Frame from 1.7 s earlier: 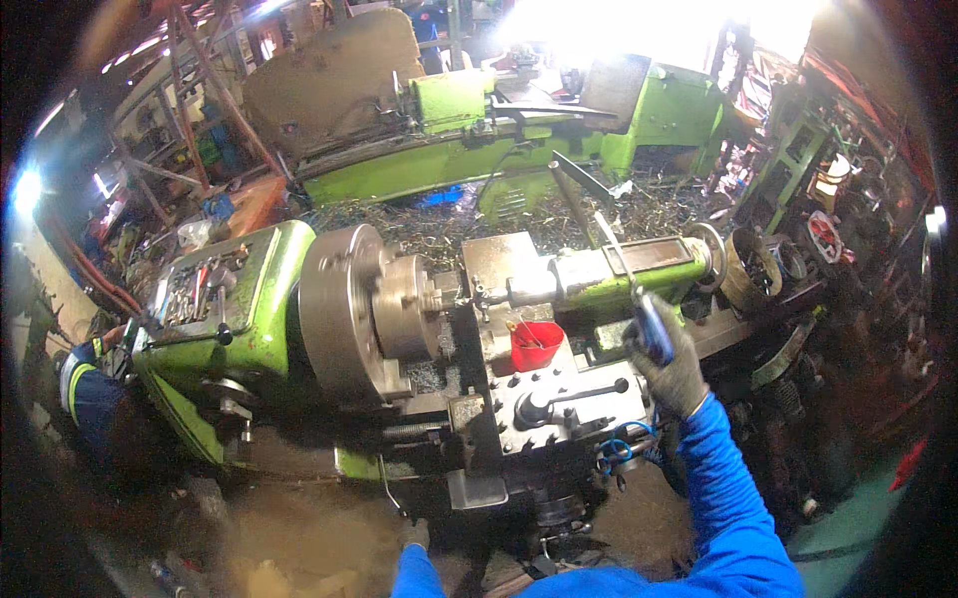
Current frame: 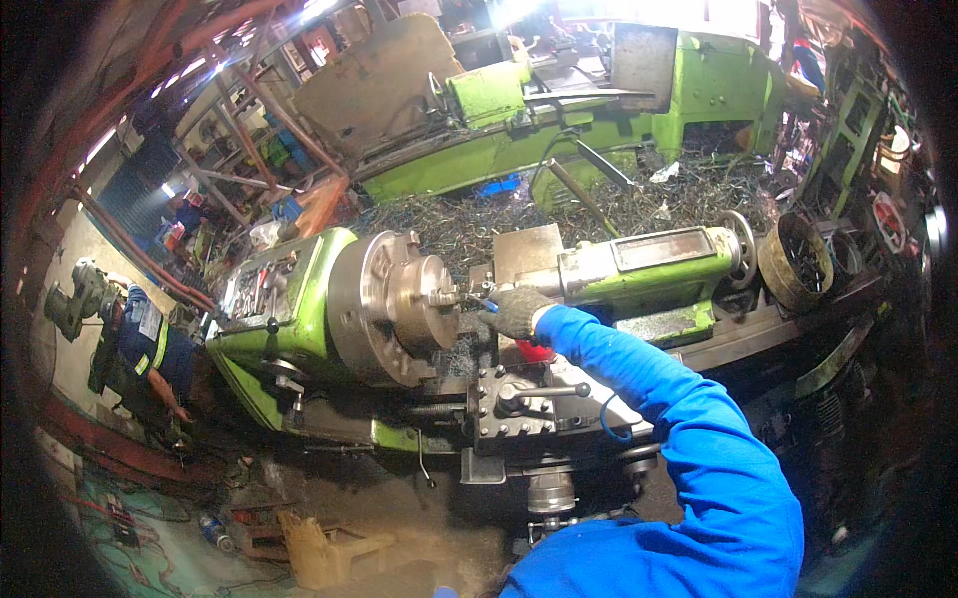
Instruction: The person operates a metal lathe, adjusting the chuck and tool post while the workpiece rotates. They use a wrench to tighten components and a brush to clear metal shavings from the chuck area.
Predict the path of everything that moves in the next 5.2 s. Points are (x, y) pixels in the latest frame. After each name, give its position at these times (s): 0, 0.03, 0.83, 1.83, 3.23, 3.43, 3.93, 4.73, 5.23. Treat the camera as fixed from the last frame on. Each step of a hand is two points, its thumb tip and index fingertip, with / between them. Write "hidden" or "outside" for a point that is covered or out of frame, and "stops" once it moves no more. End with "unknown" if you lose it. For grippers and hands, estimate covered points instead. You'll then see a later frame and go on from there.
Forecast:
blue air blow gun: (489, 306) (490, 306) (488, 318) (485, 319) (543, 360) (545, 361) (545, 360) (535, 370) (530, 374)
bent metal lathe control lever: (424, 463) (424, 463) (424, 463) (424, 463) (367, 429) (367, 427) (372, 431) (401, 441) (421, 464)
right hand: (481, 320)/(494, 307) (481, 320)/(494, 308) (492, 332)/(496, 324) (477, 334)/(495, 321) (538, 381)/(560, 336) (538, 380)/(562, 336) (538, 379)/(563, 336) (540, 394)/(561, 338) (551, 323)/(552, 317)

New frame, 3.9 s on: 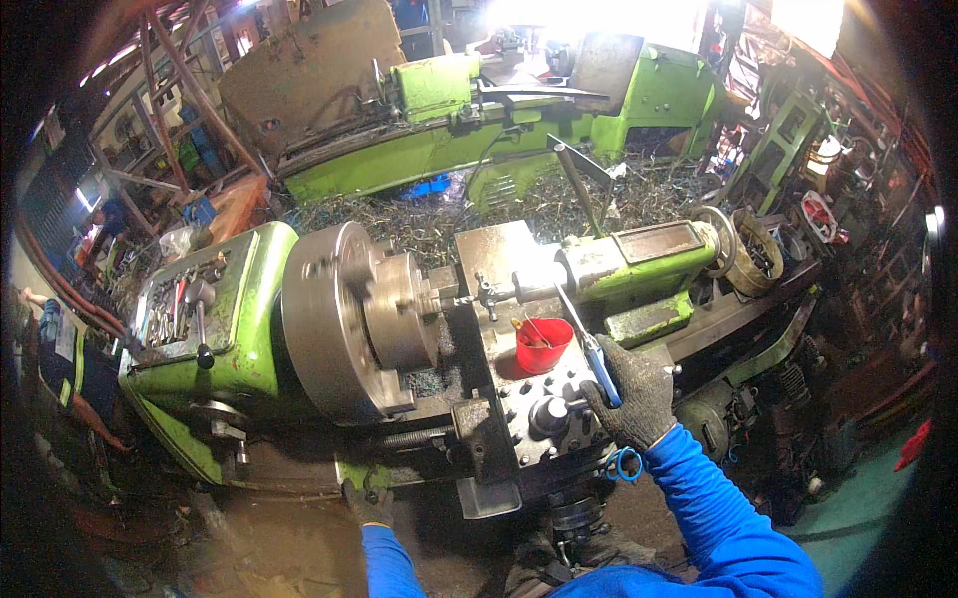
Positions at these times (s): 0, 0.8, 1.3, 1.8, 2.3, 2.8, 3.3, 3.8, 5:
small red-handled brush: (528, 335) (528, 335) (528, 335) (541, 328) (554, 321) (565, 314) (577, 315) (578, 308) (538, 283)
bent metal lathe control lever: (341, 477) (367, 479) (389, 499) (414, 488) (414, 488) (414, 488) (392, 492) stops
left hand: (345, 483)/(356, 475) (380, 492)/(369, 484) (428, 522)/(410, 518) (521, 328)/(504, 320) (526, 324)/(523, 323) (467, 362)/(458, 355) (407, 513)/(401, 514) (413, 518)/(400, 511) (424, 546)/(411, 541)
right hand: (581, 386)/(603, 335) (585, 403)/(607, 337) (569, 323)/(565, 316) (541, 336)/(536, 320) (530, 348)/(527, 333) (557, 322)/(554, 311) (591, 316)/(595, 309) (616, 297)/(617, 295) (559, 273)/(555, 269)

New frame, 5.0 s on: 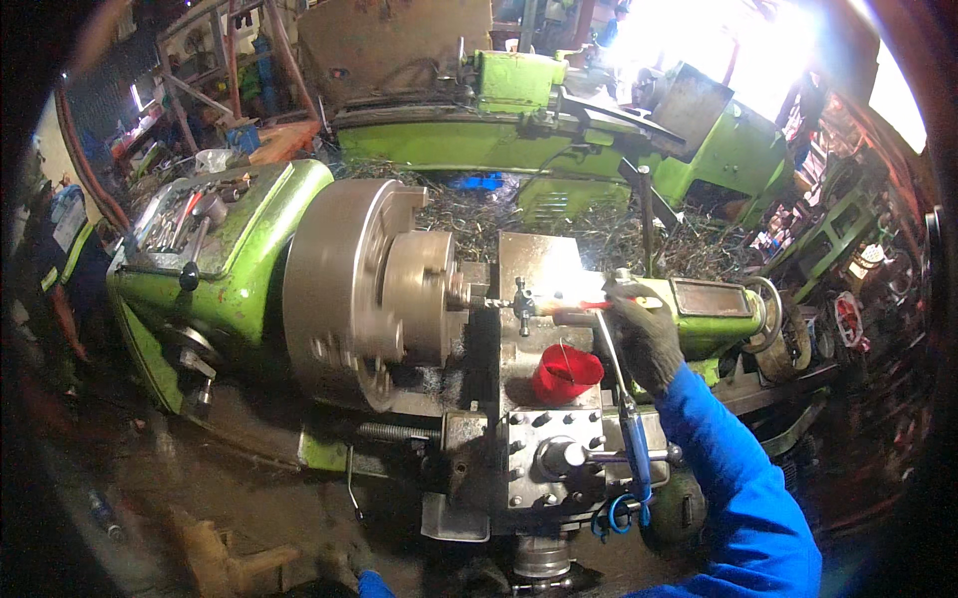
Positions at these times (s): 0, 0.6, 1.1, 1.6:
small red-handled brush: (590, 306) (510, 288) (498, 304) (599, 327)
left hand: (367, 540)/(355, 531) (380, 560)/(369, 554) (375, 553)/(368, 554) (364, 522)/(355, 515)
right hand: (611, 303)/(607, 297) (515, 294)/(513, 286) (515, 324)/(514, 311) (622, 316)/(620, 316)

